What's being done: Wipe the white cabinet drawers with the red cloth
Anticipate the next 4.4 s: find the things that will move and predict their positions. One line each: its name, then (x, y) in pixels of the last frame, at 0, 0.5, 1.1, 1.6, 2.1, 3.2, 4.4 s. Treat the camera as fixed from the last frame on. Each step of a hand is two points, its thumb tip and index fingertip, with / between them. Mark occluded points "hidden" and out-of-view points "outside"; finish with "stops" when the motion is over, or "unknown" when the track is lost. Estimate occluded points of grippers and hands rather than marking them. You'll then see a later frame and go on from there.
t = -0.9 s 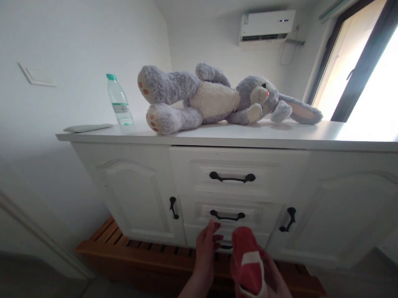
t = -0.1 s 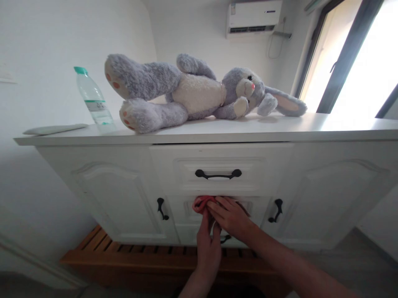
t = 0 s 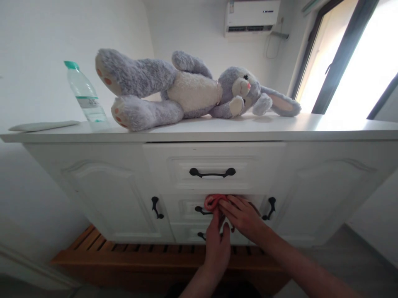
red cloth with white trim: (219, 203) (254, 210) (222, 224) (184, 222) (186, 204) (217, 221) (211, 204)
left hand: (225, 222)/(221, 204) (254, 231)/(257, 216) (219, 238)/(219, 227) (178, 234)/(181, 226) (183, 215)/(189, 209) (217, 232)/(222, 224) (212, 222)/(215, 208)
right hand: (227, 213)/(219, 207) (261, 225)/(250, 218) (221, 237)/(216, 231) (181, 235)/(177, 229) (186, 219)/(183, 212) (222, 229)/(216, 223) (217, 216)/(209, 209)

